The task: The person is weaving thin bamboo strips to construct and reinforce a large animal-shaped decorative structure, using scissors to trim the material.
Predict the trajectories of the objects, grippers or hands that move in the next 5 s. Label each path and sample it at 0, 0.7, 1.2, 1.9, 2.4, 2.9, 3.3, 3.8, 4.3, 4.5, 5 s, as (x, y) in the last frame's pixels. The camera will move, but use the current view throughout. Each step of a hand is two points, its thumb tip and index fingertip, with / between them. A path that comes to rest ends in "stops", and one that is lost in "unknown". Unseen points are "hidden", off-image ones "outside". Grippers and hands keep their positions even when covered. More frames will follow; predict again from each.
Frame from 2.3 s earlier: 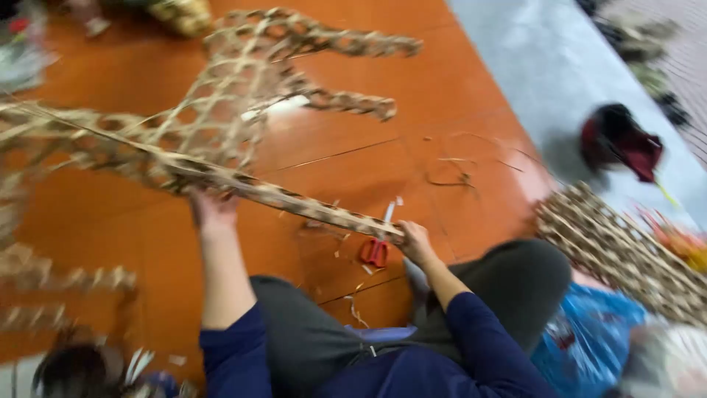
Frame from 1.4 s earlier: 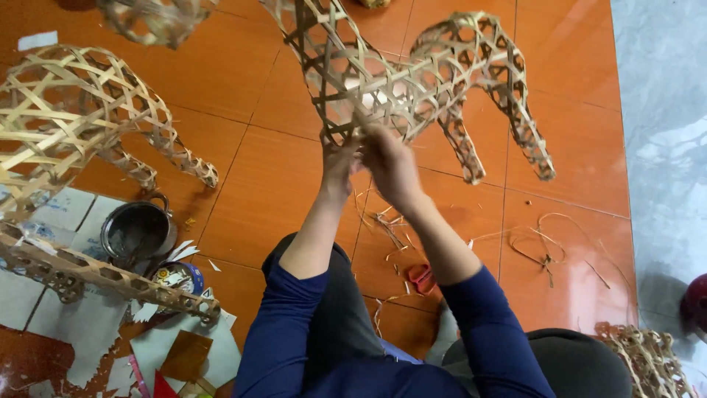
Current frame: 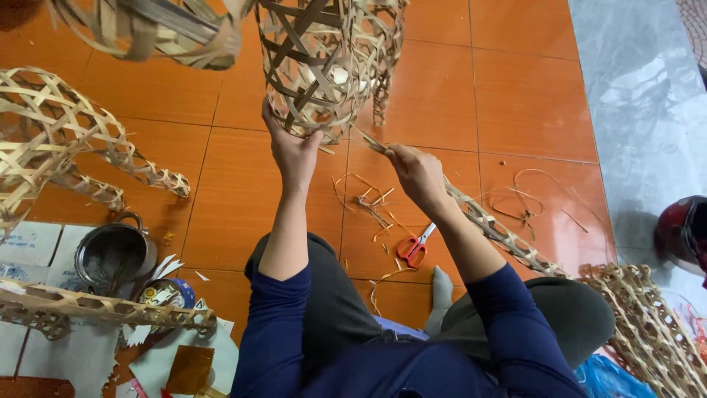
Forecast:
woven bamboo horse frame: (337, 72) (366, 72) (372, 79) (390, 85) (385, 82) (348, 69) (346, 68) (357, 71) (361, 75) (361, 79) (370, 78)
long woven bamboo leg tube: (475, 213) (472, 209) (454, 224) (432, 195) (431, 197) (426, 207) (423, 213) (414, 216) (414, 214) (381, 153) (387, 148)
left hand: (317, 130)/(269, 92) (338, 138)/(292, 98) (356, 137)/(303, 104) (369, 145)/(321, 104) (363, 136)/(310, 97) (337, 124)/(277, 96) (327, 126)/(272, 101) (329, 131)/(278, 101) (332, 136)/(283, 103) (334, 135)/(285, 105) (340, 139)/(288, 106)
right hand: (389, 153)/(388, 151) (384, 135)/(387, 131) (384, 135)/(388, 139) (419, 191)/(432, 162) (405, 180)/(410, 161) (380, 171)/(383, 152) (374, 169)/(385, 145) (376, 170)/(381, 134) (380, 162)/(383, 134) (381, 163)/(384, 135) (390, 157)/(389, 140)

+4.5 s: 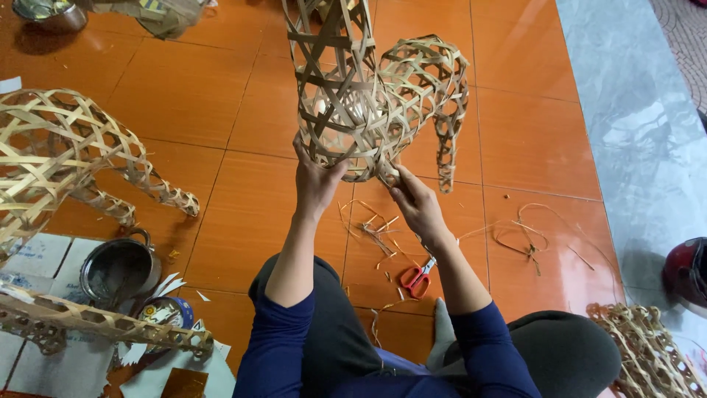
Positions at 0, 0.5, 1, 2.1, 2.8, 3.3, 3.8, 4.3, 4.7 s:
woven bamboo horse frame: (376, 111) (383, 110) (384, 110) (389, 106) (394, 106) (393, 103) (396, 96) (400, 90) (388, 96)
long woven bamboo leg tube: (391, 179) (397, 175) (400, 173) (403, 158) (437, 245) (431, 236) (429, 196) (417, 226) (406, 219)
left hand: (347, 161)/(303, 131) (353, 165)/(305, 133) (355, 171)/(309, 140) (356, 167)/(312, 137) (368, 161)/(330, 125) (377, 167)/(341, 127) unknown
right hand: (391, 189)/(395, 163) (400, 183)/(400, 168) (398, 179)/(403, 162) (396, 161)/(407, 151) (400, 183)/(416, 161) (407, 171)/(410, 161) (435, 133)/(431, 125) (404, 167)/(405, 156) (392, 166)/(389, 160)

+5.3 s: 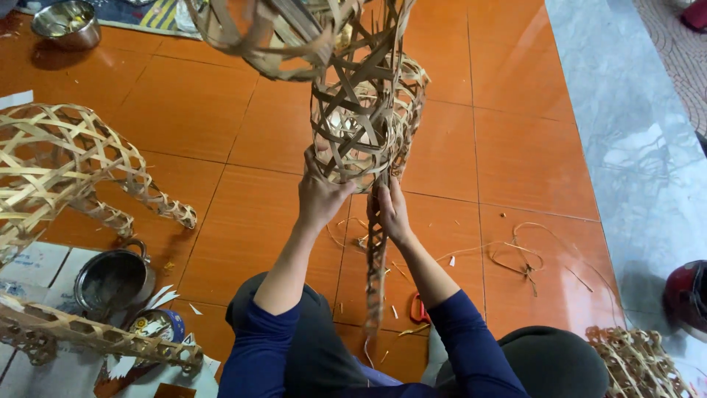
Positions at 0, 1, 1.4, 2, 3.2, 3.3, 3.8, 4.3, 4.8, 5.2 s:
woven bamboo horse frame: (368, 119) (368, 129) (374, 153) (381, 148) (384, 187) (380, 200) (386, 200) (388, 201) (389, 203) (391, 195)
long woven bamboo leg tube: (377, 249) (381, 243) (389, 246) (397, 242) (415, 303) (414, 309) (406, 311) stops
left hand: (349, 181)/(322, 146) (346, 186)/(319, 153) (374, 180)/(334, 152) (375, 176)/(347, 146) (344, 202)/(337, 211) (344, 219)/(325, 223) (367, 217)/(354, 225) (374, 215)/(351, 216) (371, 217)/(350, 219) (367, 216)/(342, 212)
right hand: (381, 188)/(375, 190) (381, 190)/(378, 186) (376, 207)/(385, 194) (381, 201)/(393, 183) (367, 247)/(372, 228) (364, 249)/(369, 235) (360, 251)/(369, 238) (419, 287)/(420, 281) (440, 309)/(428, 304) (473, 248)/(473, 247)

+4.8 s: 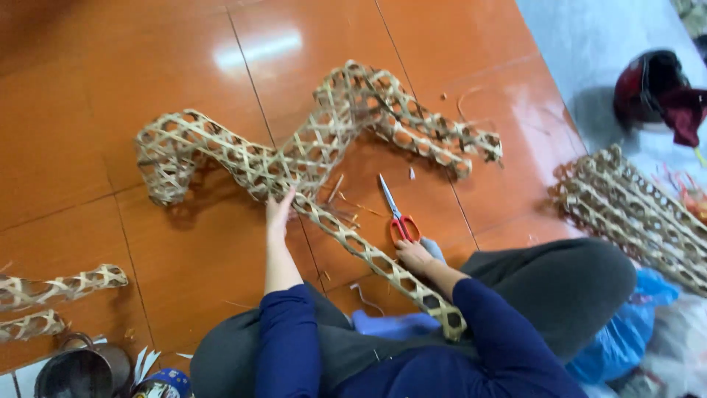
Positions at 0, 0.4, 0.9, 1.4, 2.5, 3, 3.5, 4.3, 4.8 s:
thin bamboo tying strip: hidden (425, 157) (458, 32) (291, 137) (277, 163) (287, 195) (286, 205) (292, 201) (314, 197)
left hand: (297, 181)/(279, 190) (293, 180)/(266, 187) (325, 167)/(284, 123) (286, 170)/(241, 134) (296, 172)/(284, 153) (289, 195)/(290, 194) (287, 210)/(285, 208) (287, 202)/(281, 202) (310, 197)/(304, 191)
right hand: (410, 233)/(397, 233) (416, 165)/(416, 165) (455, 85)/(475, 91) (333, 115)/(318, 120) (293, 159)/(282, 152) (295, 197)/(293, 194) (300, 190)/(300, 188) (300, 198)/(301, 196) (327, 195)/(330, 198)

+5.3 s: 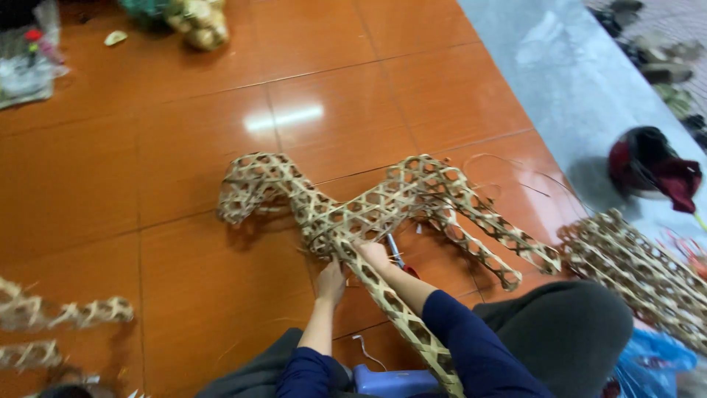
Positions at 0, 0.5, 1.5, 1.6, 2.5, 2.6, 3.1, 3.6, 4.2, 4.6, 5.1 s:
thin bamboo tying strip: (342, 254) (339, 256) (342, 244) (341, 243) (336, 247) (339, 248) (339, 249) (335, 244) (332, 253) (340, 243) (334, 235)
left hand: (340, 273)/(339, 256) (340, 266)/(339, 266) (349, 254)/(348, 244) (348, 253)/(348, 244) (347, 253)/(347, 251) (346, 253)/(346, 251) (343, 252)/(342, 250) (339, 248)/(336, 247) (335, 256)/(333, 258) (336, 240)/(340, 245) (339, 241)/(341, 241)
right hand: (358, 249)/(357, 252) (349, 258)/(344, 260) (342, 249)/(343, 248) (339, 248)/(340, 247) (343, 249)/(337, 245) (345, 249)/(346, 246) (345, 251)/(343, 248) (344, 249)/(338, 240) (347, 249)/(353, 249) (344, 237)/(348, 240) (346, 248)/(334, 239)

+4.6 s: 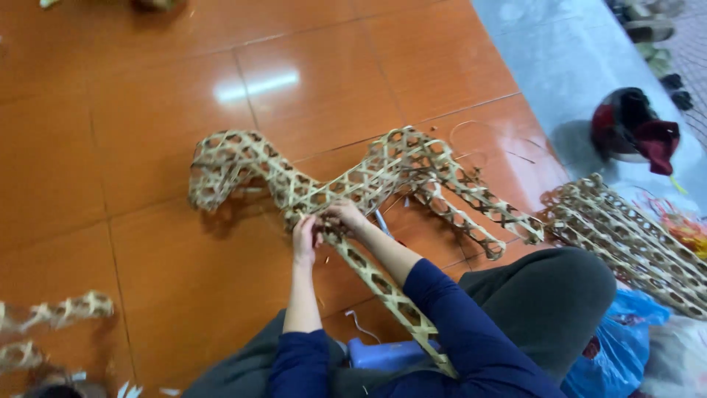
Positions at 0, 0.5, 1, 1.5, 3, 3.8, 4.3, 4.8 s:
red-handled scissors: (388, 232) (388, 232) (388, 232) (388, 232) (388, 232) (382, 250) (402, 235) (361, 222)
thin bamboo tying strip: (318, 219) (312, 211) (311, 210) (316, 213) (321, 220) (313, 225) (307, 205) (320, 206)
left hand: (314, 216)/(318, 221) (317, 216)/(319, 217) (321, 221)/(323, 216) (324, 218)/(324, 216) (322, 233)/(322, 233) (323, 228)/(313, 230) (315, 216)/(313, 219) (326, 208)/(320, 197)
right hand: (322, 212)/(326, 215) (325, 224)/(311, 215) (317, 214)/(316, 210) (324, 223)/(321, 217) (324, 217)/(318, 212) (387, 272)/(388, 248) (411, 251)/(406, 242) (364, 239)/(370, 219)

